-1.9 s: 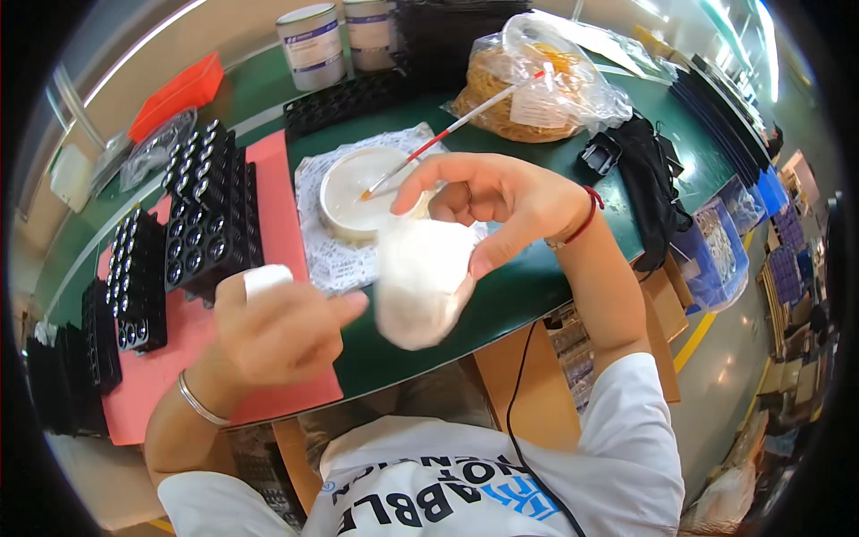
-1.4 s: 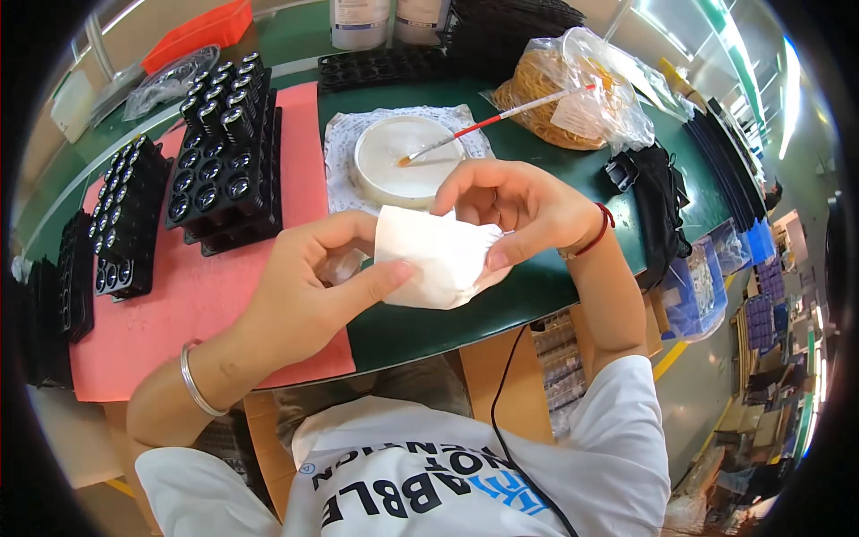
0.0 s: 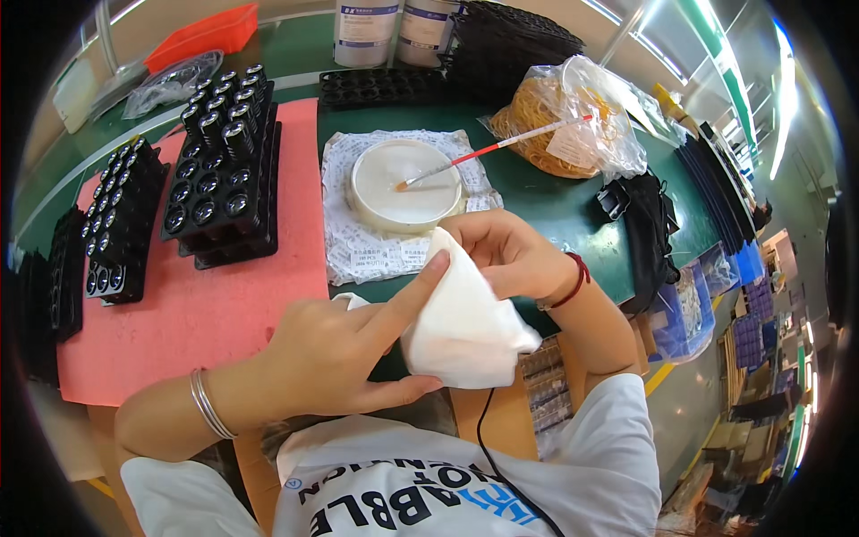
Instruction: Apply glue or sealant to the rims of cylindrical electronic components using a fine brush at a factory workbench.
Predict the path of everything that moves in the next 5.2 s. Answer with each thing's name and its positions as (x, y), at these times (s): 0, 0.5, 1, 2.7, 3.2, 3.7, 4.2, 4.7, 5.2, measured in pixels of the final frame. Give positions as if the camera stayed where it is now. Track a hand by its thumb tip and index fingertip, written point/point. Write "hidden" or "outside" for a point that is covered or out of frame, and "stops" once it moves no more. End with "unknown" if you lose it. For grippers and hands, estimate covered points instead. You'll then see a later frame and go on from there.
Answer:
white tissue: (463, 317) (481, 336) (481, 358) (541, 178) stops
fine brush with red and silver handle: (491, 148) (491, 148) (491, 148) (497, 146) (519, 163) (520, 159) (525, 168) (525, 192) (529, 191)
black cylindrical component: hidden hidden hidden (310, 277) (317, 304) (320, 313) (320, 309) (321, 303) (313, 274)
small white folded wipe: (350, 301) (368, 321) (362, 367) (226, 226) (257, 260) (261, 266) (259, 264) (259, 260) (262, 281)
left hand: (430, 379)/(437, 261) (427, 418)/(444, 282) (397, 415)/(439, 314) (303, 282)/(302, 249) (308, 323)/(317, 286) (301, 328)/(319, 289) (298, 325)/(316, 288) (306, 320)/(316, 285) (309, 306)/(304, 275)
right hand: (460, 280)/(440, 281) (465, 293)/(454, 287) (476, 328)/(468, 313) (512, 141)/(519, 166) (548, 146)/(525, 163) (557, 132)/(540, 159) (550, 150)/(551, 176) (597, 158)/(567, 203) (607, 142)/(575, 185)

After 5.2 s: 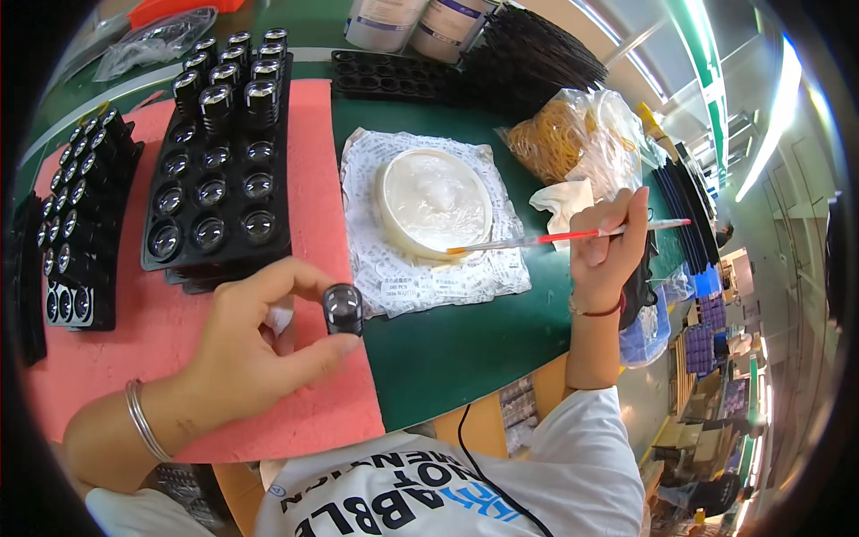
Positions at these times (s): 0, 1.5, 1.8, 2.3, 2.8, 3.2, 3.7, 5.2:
fine brush with red and silver handle: (574, 235) (509, 273) (510, 270) (531, 260) (541, 270) stops
black cylindrical component: (344, 309) (342, 288) (342, 290) (350, 307) (347, 303) (348, 305) (355, 313) (356, 318)
left hand: (341, 347)/(331, 309) (343, 324)/(342, 293) (339, 323)/(342, 288) (349, 345)/(347, 305) (346, 343)/(344, 302) (348, 347)/(346, 306) (350, 353)/(344, 313) (351, 356)/(344, 318)
right hand: (643, 196)/(610, 231) (564, 277)/(559, 264) (564, 273)/(561, 262) (581, 250)/(574, 246) (599, 240)/(585, 245) (597, 239)/(584, 245) (579, 247)/(560, 248) (584, 243)/(568, 248)

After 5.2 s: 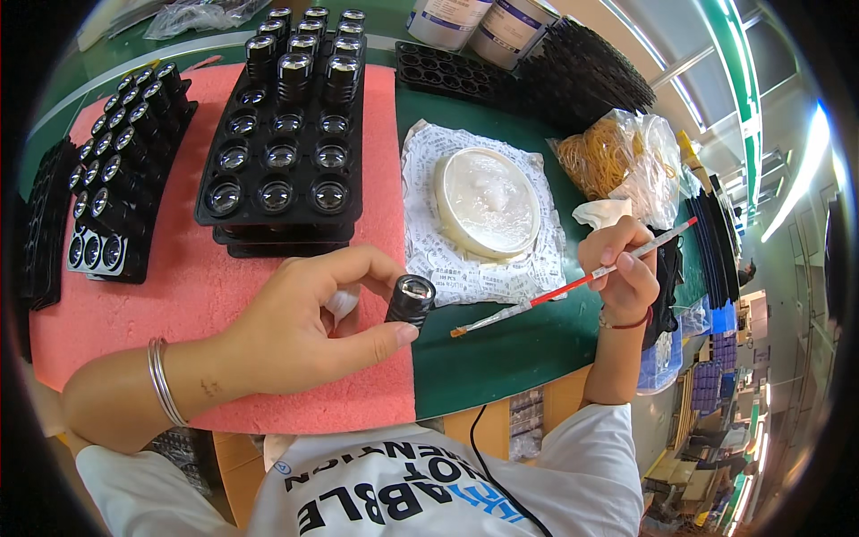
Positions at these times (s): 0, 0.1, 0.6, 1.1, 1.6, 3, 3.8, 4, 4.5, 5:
fine brush with red and silver handle: (578, 283) (578, 283) (579, 285) (571, 290) (589, 296) (581, 284) (585, 272) (586, 269) (583, 271) (581, 260)
black cylindrical component: (411, 301) (411, 300) (413, 310) (415, 316) (411, 300) (422, 303) hidden (55, 200) (80, 206) (78, 206)
small white folded wipe: (342, 303) (342, 303) (344, 309) (346, 311) (341, 309) (351, 306) (68, 256) (38, 246) (57, 240) (82, 141)
right hand: (625, 258)/(610, 261) (625, 258)/(610, 261) (622, 261)/(608, 265) (622, 260)/(604, 266) (649, 243)/(631, 250) (646, 238)/(629, 249) (649, 228)/(631, 238) (650, 228)/(634, 239) (647, 229)/(631, 240) (648, 222)/(630, 235)

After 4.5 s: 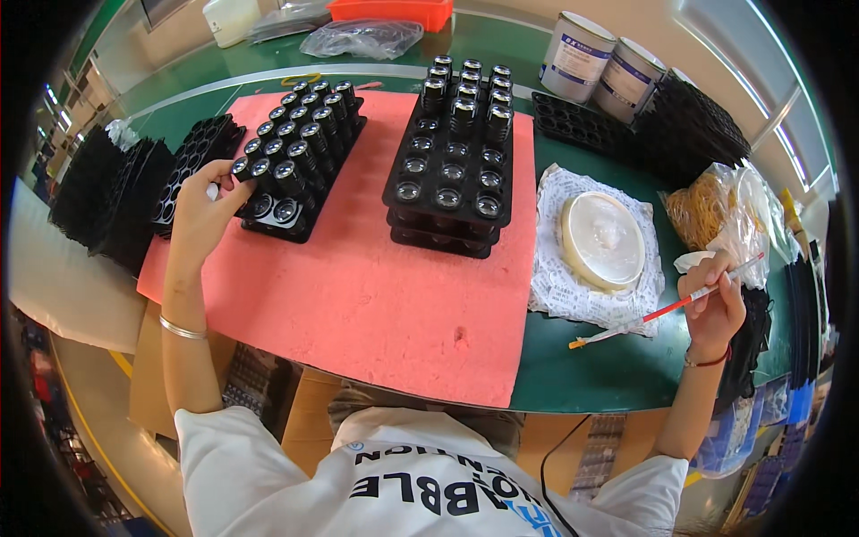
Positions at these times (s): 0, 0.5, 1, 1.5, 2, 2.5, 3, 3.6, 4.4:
fine brush with red and silver handle: (671, 307) (671, 297) (717, 271) (707, 295) (695, 280) (704, 280) (683, 302) (690, 290) (691, 310)
black cylindrical component: (434, 94) (434, 94) (424, 90) (525, 289) (517, 299) (522, 289) stops
small white folded wipe: (213, 191) (278, 119) (356, 156) (462, 215) (472, 290) (473, 282) stops
left hand: (244, 185)/(242, 175) (332, 116)/(321, 87) (410, 99)/(398, 79) (497, 294)/(528, 266) (501, 321)/(512, 292) (515, 315)/(516, 284) stops
right hand: (727, 271)/(713, 281) (729, 266)/(713, 277) (760, 271)/(732, 272) (736, 291)/(707, 294) (750, 273)/(717, 282) (739, 308)/(712, 296) (720, 334)/(694, 315) (736, 296)/(697, 298) (746, 326)/(707, 323)

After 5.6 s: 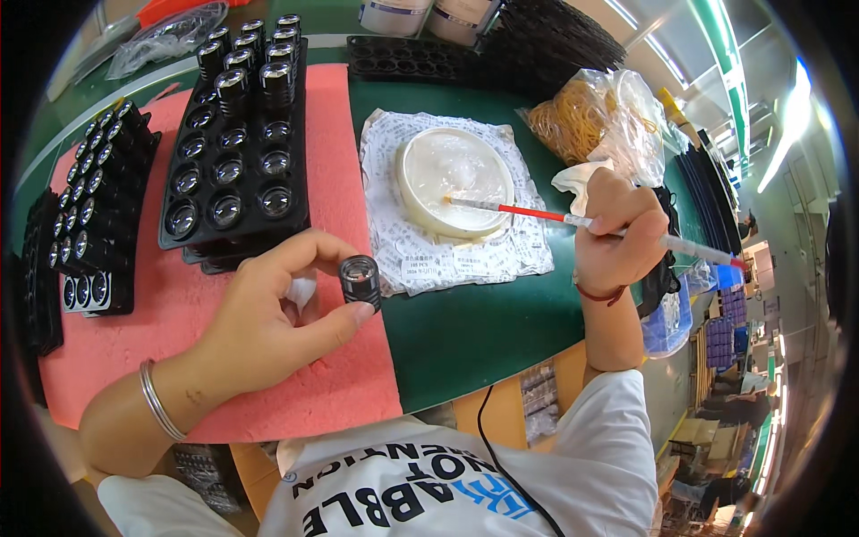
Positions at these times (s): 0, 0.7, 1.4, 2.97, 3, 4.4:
fine brush with red and silver handle: (587, 223) (580, 218) (577, 195) (574, 195) stops
right hand: (655, 224)/(598, 228) (660, 206)/(609, 221) (648, 154)/(608, 189) (624, 152)/(584, 192) (623, 152)/(584, 192) (611, 161)/(568, 199)

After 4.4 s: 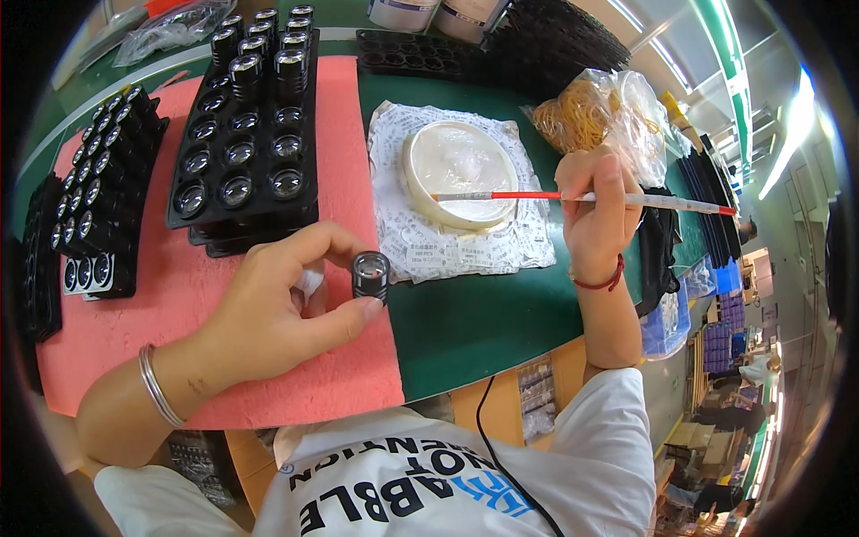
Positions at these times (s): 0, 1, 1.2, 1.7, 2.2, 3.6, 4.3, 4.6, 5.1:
fine brush with red and silver handle: (577, 196) (572, 167) (574, 179) (563, 165) (538, 212) (536, 201) (517, 230) (524, 218) (544, 197)
black cylindrical component: (370, 277) (368, 272) (368, 272) (367, 268) (365, 257) (359, 257) (334, 272) stops
left hand: (366, 309)/(360, 274) (367, 304)/(362, 272) (366, 302)/(361, 269) (367, 297)/(362, 265) (365, 294)/(363, 255) (361, 285)/(360, 253) (362, 293)/(363, 264) (357, 302)/(364, 250) (358, 297)/(369, 241)
right hand: (615, 157)/(572, 193) (635, 130)/(606, 162) (627, 150)/(584, 177) (626, 125)/(603, 157) (626, 154)/(598, 177) (606, 157)/(571, 176) (581, 187)/(537, 205) (582, 178)/(542, 204) (617, 138)/(583, 179)

